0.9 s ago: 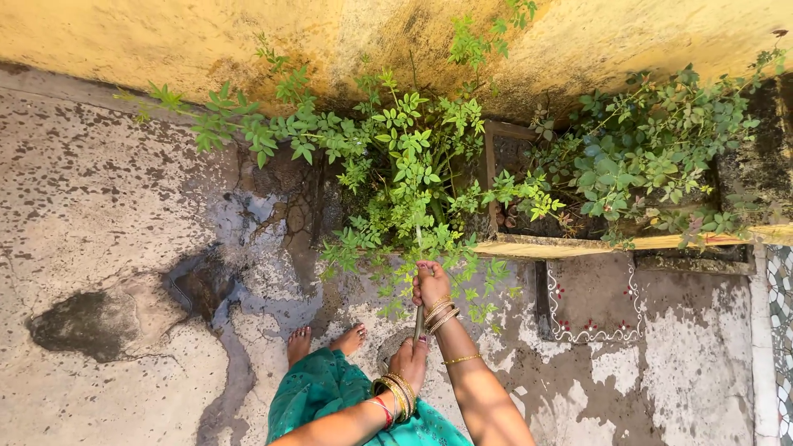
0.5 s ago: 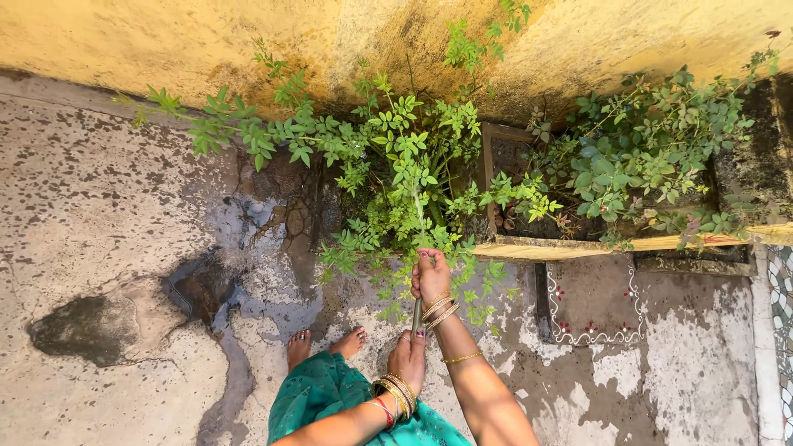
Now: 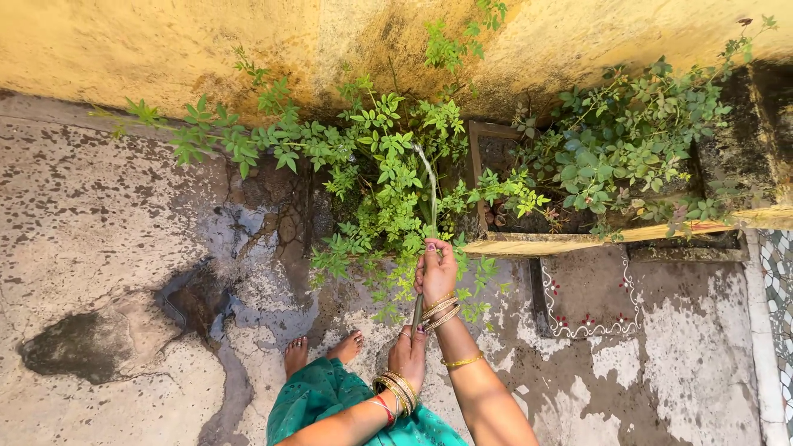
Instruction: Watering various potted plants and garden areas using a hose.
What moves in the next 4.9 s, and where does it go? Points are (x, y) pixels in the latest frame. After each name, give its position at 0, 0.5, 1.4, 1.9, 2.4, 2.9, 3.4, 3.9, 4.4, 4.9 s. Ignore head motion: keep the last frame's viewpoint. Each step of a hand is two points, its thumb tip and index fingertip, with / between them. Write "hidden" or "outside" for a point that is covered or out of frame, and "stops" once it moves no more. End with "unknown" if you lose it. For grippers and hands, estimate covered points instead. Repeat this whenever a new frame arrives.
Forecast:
thin green garden hose: (418, 310) (423, 307) (425, 303) (435, 308) (441, 296) (473, 260) (435, 299) (418, 328) (406, 317) (381, 314)
left hand: (421, 328)/(419, 335) (428, 325)/(425, 333) (428, 320)/(426, 328) (435, 325)/(434, 333) (439, 314)/(436, 317) (469, 278)/(472, 281) (433, 316)/(433, 313) (419, 346)/(419, 356) (410, 333)/(410, 342) (388, 326)/(391, 333)
right hand: (430, 245)/(428, 244) (433, 241)/(429, 239) (437, 238)/(434, 235) (459, 246)/(456, 243) (462, 228)/(458, 222) (512, 182)/(507, 175) (446, 228)/(440, 224) (417, 264)/(414, 263) (403, 251)/(400, 247) (355, 252)/(349, 249)

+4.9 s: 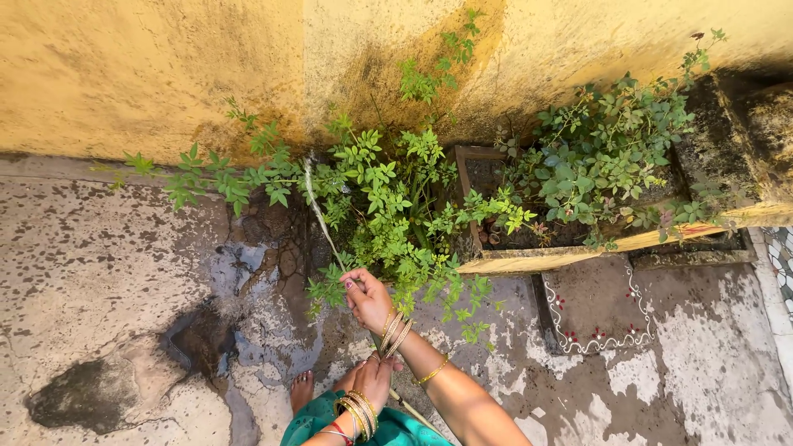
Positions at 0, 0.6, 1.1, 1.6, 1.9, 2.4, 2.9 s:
thin green garden hose: (378, 343) (383, 343) (386, 345) (388, 358) (387, 362) (382, 405) outside
left hand: (386, 355)/(391, 362) (394, 357)/(397, 367) (396, 360)/(400, 368) (397, 372)/(403, 383) (396, 377)/(401, 389) (389, 422)/(392, 433) outside
right hand: (348, 284)/(342, 281) (360, 282)/(356, 282) (365, 284)/(362, 283) (365, 299)/(362, 298) (367, 299)/(365, 298) (370, 340)/(369, 337) (382, 377)/(380, 374)

